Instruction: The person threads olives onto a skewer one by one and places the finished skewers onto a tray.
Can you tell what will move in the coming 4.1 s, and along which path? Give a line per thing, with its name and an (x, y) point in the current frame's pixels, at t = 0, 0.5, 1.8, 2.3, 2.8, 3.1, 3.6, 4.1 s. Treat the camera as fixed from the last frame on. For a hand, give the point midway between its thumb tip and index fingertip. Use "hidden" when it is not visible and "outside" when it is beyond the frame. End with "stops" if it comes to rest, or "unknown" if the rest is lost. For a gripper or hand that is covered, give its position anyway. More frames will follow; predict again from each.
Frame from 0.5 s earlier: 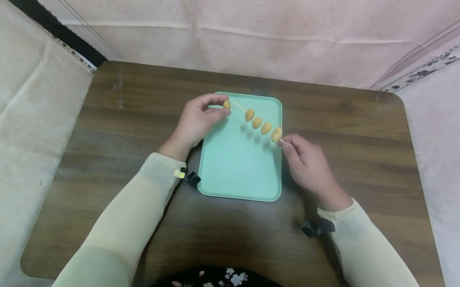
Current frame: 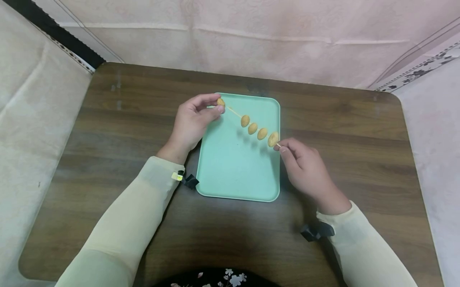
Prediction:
wooden skewer with yellow olives: (254, 129) (253, 130) (248, 133) (248, 133) (248, 133) (247, 139) (252, 137) (256, 130)
yellow olive: (221, 103) (223, 105) (230, 117) (232, 118) (232, 119) (234, 122) (242, 121) (251, 113)
left hand: (221, 103) (222, 105) (229, 117) (231, 119) (232, 120) (234, 123) stops
right hand: (277, 148) (276, 149) (270, 150) (270, 150) (269, 152) (266, 165) (269, 164) (264, 158)

